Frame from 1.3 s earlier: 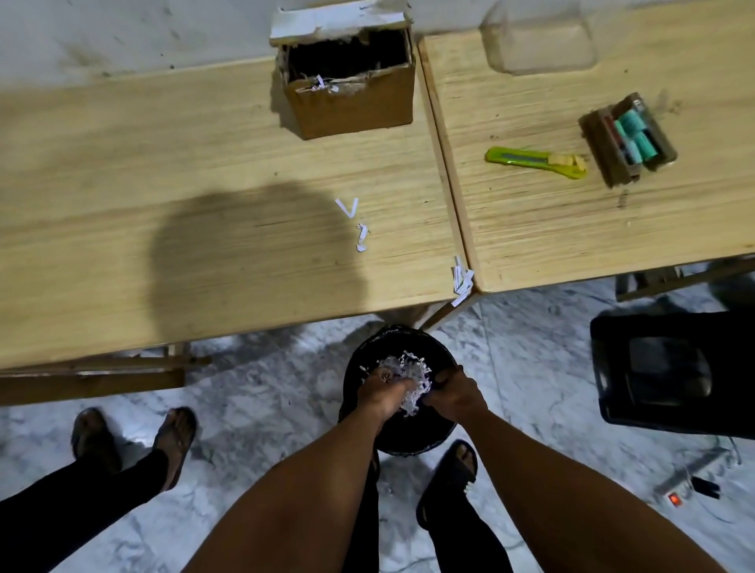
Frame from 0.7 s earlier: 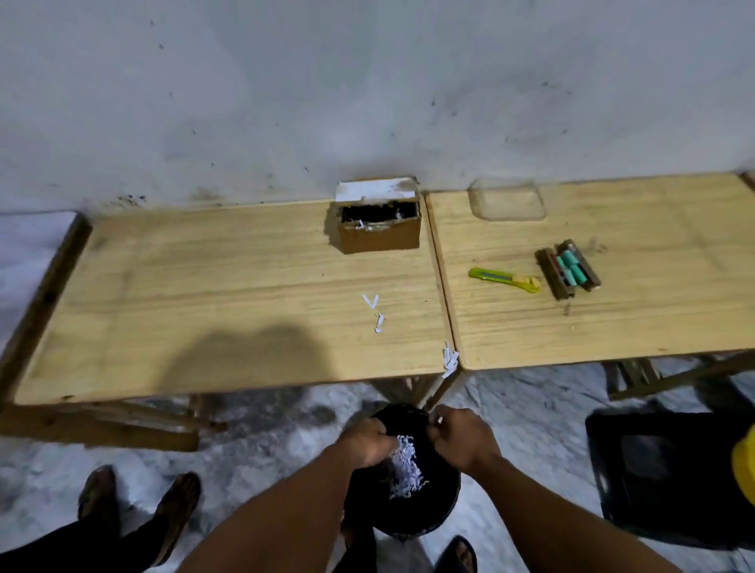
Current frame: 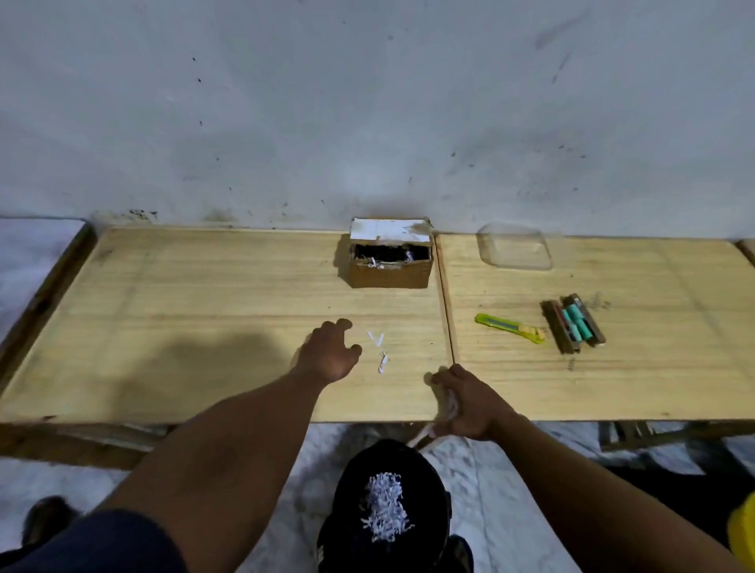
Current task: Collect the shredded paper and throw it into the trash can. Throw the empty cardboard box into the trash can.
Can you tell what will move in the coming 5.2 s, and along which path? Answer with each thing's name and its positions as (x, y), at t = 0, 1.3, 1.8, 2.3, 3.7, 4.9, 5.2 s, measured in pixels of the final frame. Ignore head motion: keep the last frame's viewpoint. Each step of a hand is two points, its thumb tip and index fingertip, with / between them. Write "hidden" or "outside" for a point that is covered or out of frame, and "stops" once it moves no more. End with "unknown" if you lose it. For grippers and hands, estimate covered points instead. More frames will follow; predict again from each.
brown cardboard box with white flap: (390, 254) (390, 254) (390, 254) (390, 254) (388, 254) (393, 270) (404, 307)
left hand: (359, 346)/(349, 326) (353, 340)/(348, 313) (356, 342)/(348, 314) (356, 341)/(347, 313) (342, 248)/(342, 265) (385, 239)/(356, 225) (395, 283)/(361, 260)
right hand: (431, 433)/(431, 379) (374, 355)/(379, 349) (370, 416)/(385, 423) (395, 478)/(410, 478) (418, 256)/(415, 255) (399, 242)/(435, 222) (411, 291)/(455, 263)

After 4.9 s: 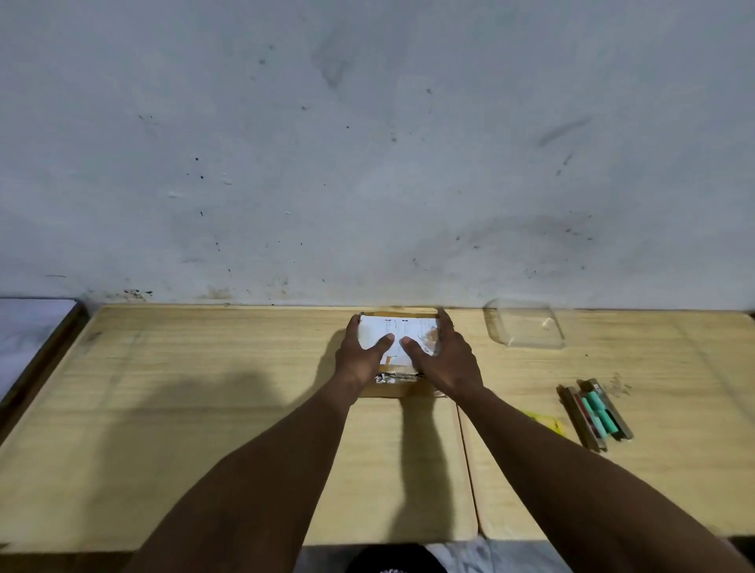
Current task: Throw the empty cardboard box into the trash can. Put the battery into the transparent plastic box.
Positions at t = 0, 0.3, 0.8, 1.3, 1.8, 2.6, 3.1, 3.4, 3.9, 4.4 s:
brown cardboard box with white flap: (398, 352) (411, 403) outside outside outside hidden hidden hidden hidden hidden
pack of green batteries: (597, 413) (597, 413) (597, 413) (597, 413) (597, 413) (597, 413) (589, 400) (587, 400) (587, 349) (534, 317)
left hand: (390, 331)/(359, 312) (402, 392)/(365, 360) outside/(393, 559) outside outside (511, 494)/(491, 503) (469, 376)/(450, 354) (459, 385)/(440, 361) (462, 353)/(445, 334) (499, 310)/(485, 304)
right hand: (405, 337)/(443, 310) (421, 404)/(468, 364) outside outside outside (536, 482)/(535, 476) (563, 401)/(595, 376) (565, 400)/(602, 373) (581, 370)/(591, 320) (545, 332)/(520, 293)

